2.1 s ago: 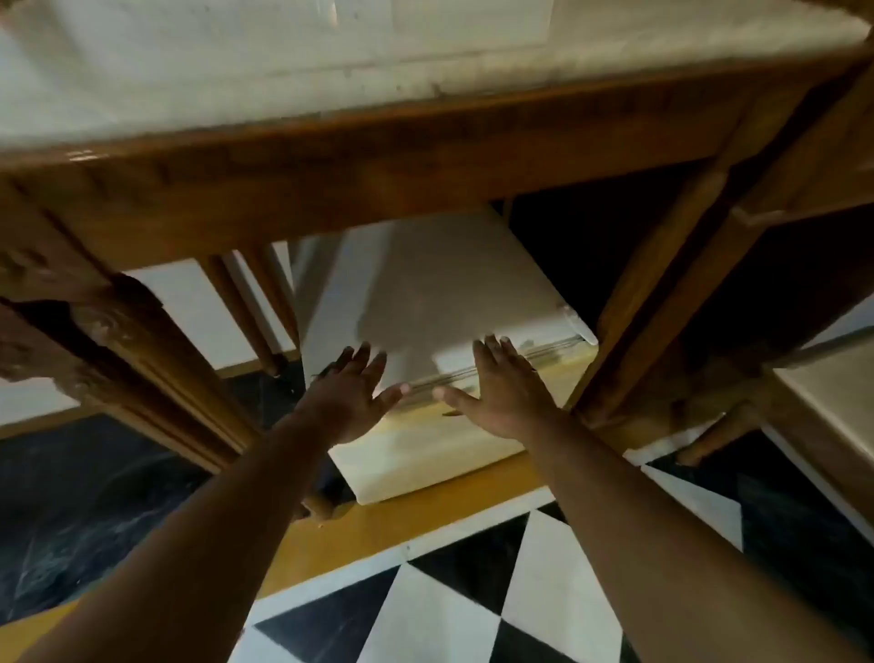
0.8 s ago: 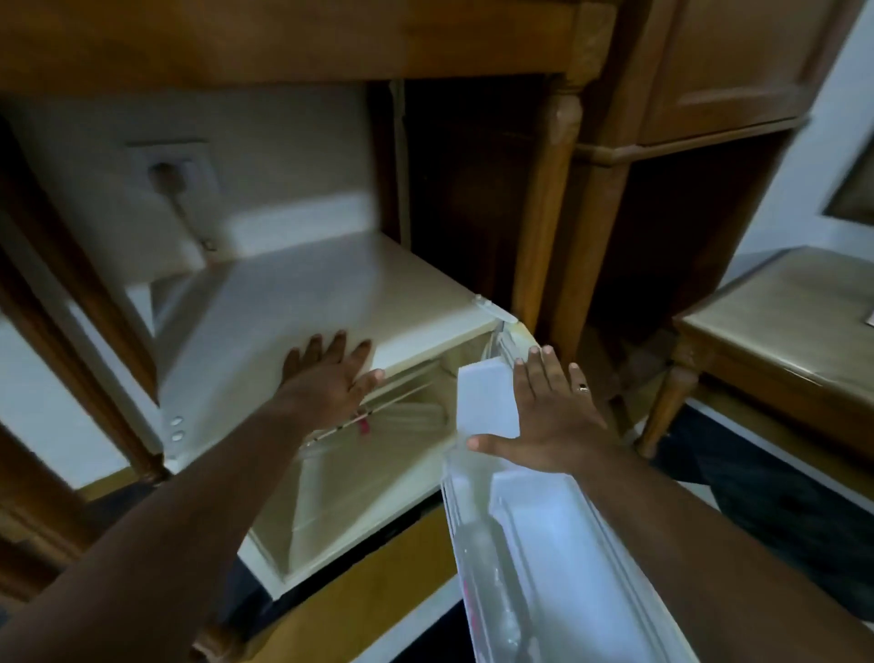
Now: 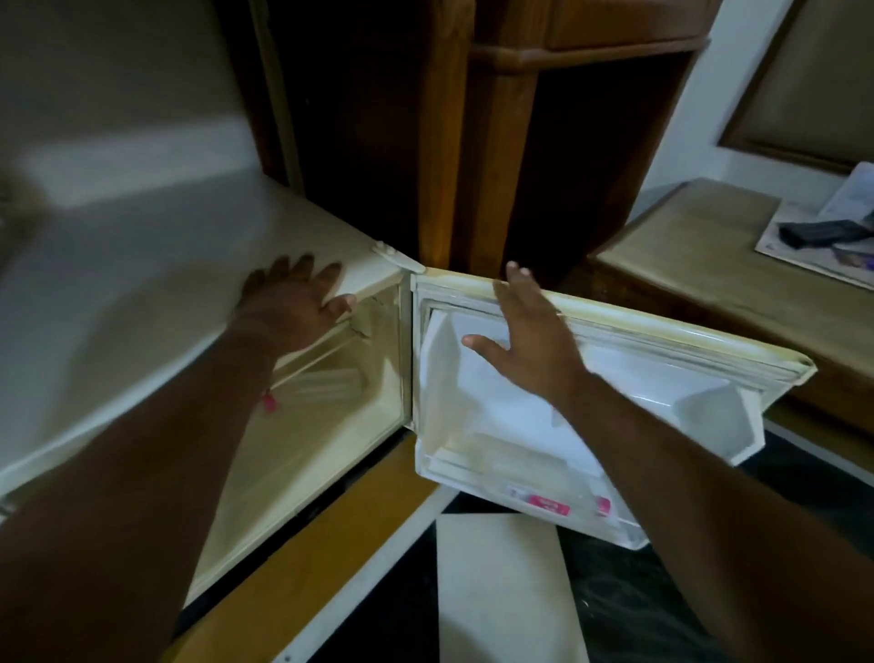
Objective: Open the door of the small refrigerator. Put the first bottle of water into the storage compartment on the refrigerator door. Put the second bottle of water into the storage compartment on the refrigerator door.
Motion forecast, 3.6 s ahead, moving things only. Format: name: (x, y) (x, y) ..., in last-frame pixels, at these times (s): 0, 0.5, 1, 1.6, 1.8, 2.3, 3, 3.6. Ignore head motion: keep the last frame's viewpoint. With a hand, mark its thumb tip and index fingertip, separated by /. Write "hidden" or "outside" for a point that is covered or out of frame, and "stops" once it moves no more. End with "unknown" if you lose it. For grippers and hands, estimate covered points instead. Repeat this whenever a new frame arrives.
pink-capped water bottle: (526, 481) (520, 483) (507, 456) (460, 422) (461, 418) (457, 411) stops
pink-capped water bottle: (320, 390) (320, 390) (320, 390) (320, 390) (320, 390) (320, 390) (324, 416) (313, 444)
right hand: (467, 347)/(490, 306) (565, 496)/(589, 496) (545, 438)/(548, 450) (457, 393)/(463, 387) (459, 392)/(468, 380) (321, 402)/(321, 378) (318, 392)/(334, 390) (306, 444)/(304, 446)

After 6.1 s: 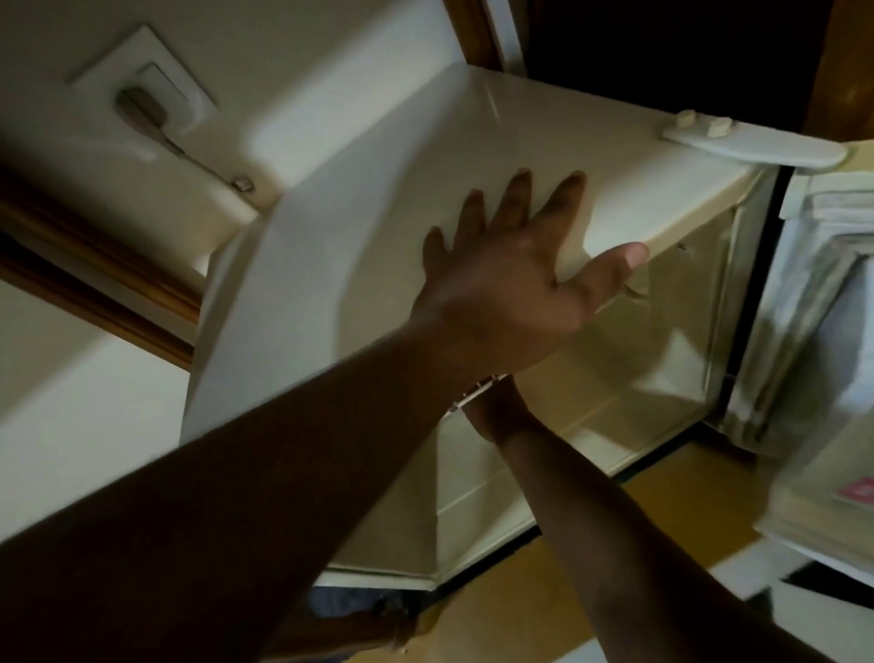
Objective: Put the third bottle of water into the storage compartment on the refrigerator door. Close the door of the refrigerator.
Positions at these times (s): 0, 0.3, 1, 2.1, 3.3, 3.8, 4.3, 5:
small refrigerator door: (817, 369) (817, 369) (817, 369) (817, 369) (817, 369) outside outside (533, 582)
pink-capped water bottle: hidden (464, 409) (533, 426) outside outside outside outside hidden
left hand: (625, 248)/(577, 165) (622, 245)/(571, 166) (625, 248)/(568, 176) (633, 248)/(568, 171) (634, 246)/(567, 172) (618, 241)/(563, 174) (538, 278)/(445, 261) (330, 447)/(298, 375)

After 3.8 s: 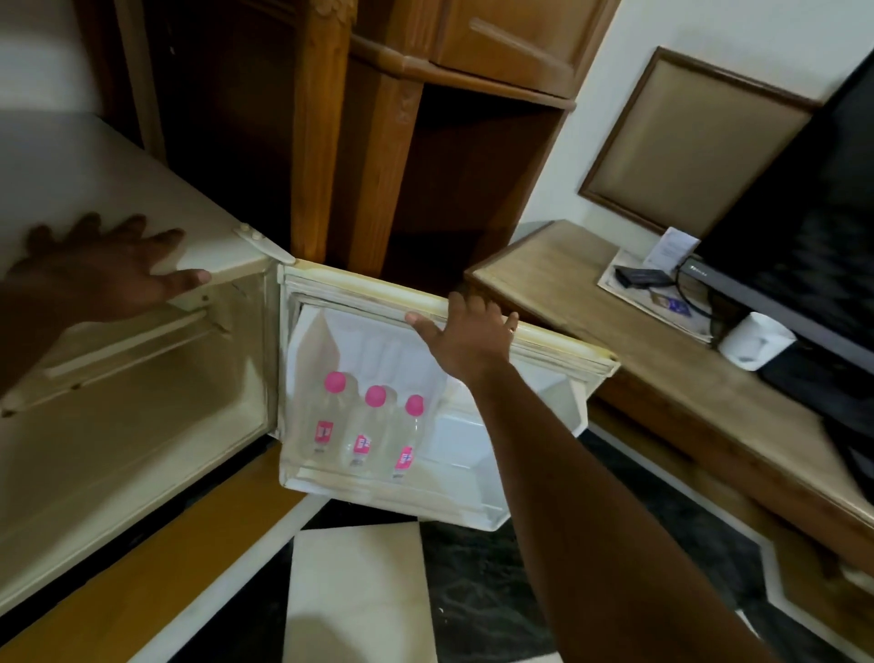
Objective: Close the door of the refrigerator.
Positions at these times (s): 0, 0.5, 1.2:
small refrigerator door: (437, 394) (404, 495) (79, 525)
left hand: (198, 275)/(173, 231) (133, 269)/(44, 253) outside
right hand: (415, 316)/(456, 301) (367, 405)/(401, 334) (105, 351)/(110, 280)

